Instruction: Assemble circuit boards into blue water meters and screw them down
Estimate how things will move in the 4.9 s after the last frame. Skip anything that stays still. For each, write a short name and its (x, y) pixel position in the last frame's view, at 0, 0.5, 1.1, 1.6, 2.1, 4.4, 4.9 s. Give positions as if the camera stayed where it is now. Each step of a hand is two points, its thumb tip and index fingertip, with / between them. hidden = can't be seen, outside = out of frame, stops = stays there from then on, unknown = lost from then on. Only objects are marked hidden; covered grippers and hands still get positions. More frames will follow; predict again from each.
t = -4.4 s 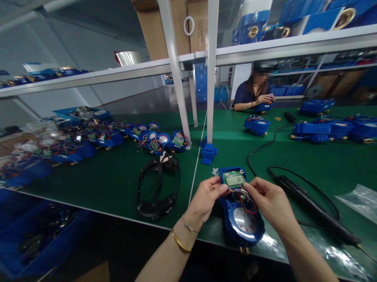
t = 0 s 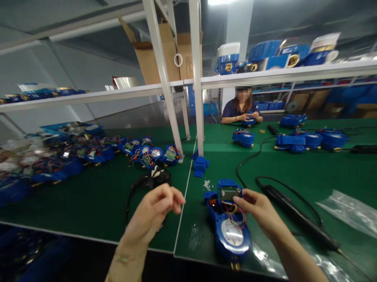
black electric screwdriver: (297, 215) (297, 215) (297, 215) (297, 215) (285, 205) hidden (289, 151)
right hand: (232, 198)/(234, 201) (232, 194)/(236, 192) (235, 192)/(238, 192) (259, 196)/(262, 196) (286, 204)/(292, 201) unknown

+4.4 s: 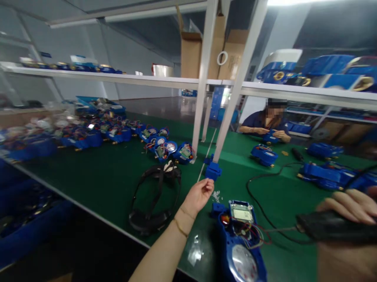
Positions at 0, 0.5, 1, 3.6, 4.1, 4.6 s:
black electric screwdriver: hidden (370, 203) (355, 215) hidden hidden hidden

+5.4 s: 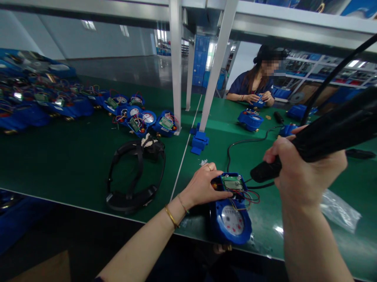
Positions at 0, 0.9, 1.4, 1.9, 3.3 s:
blue water meter with wired circuit board: (231, 208) (229, 196) (229, 196) (229, 196) (228, 211)
black electric screwdriver: (318, 141) outside outside outside (300, 156)
left hand: (234, 198)/(224, 183) (193, 158)/(194, 157) unknown
right hand: (274, 140)/(291, 137) outside (363, 156)/outside (359, 156)/(370, 150) (287, 131)/(310, 119)

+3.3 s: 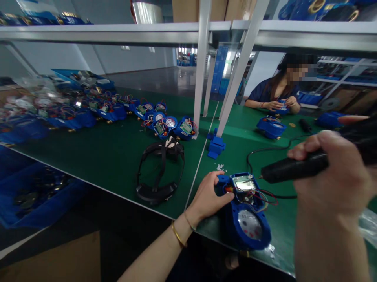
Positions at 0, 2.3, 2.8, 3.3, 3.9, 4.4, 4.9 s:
black electric screwdriver: (324, 159) outside outside outside (331, 189) (334, 177) (336, 165)
right hand: (310, 135)/(335, 125) outside outside outside (353, 166)/outside unknown

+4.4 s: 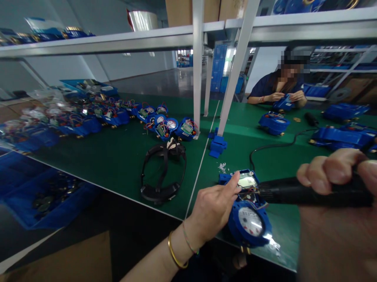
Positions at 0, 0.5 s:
black electric screwdriver: (328, 171) (330, 159)

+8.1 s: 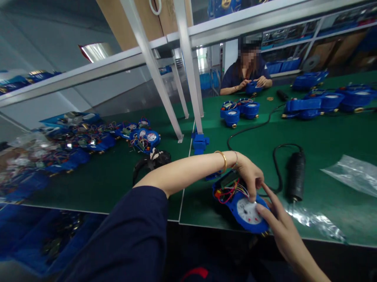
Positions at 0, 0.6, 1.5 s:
left hand: (248, 203)/(253, 194) (235, 198)/(227, 170) (238, 171)/(238, 173)
right hand: (256, 202)/(262, 185) (246, 177)/(250, 186) (243, 181)/(240, 180)

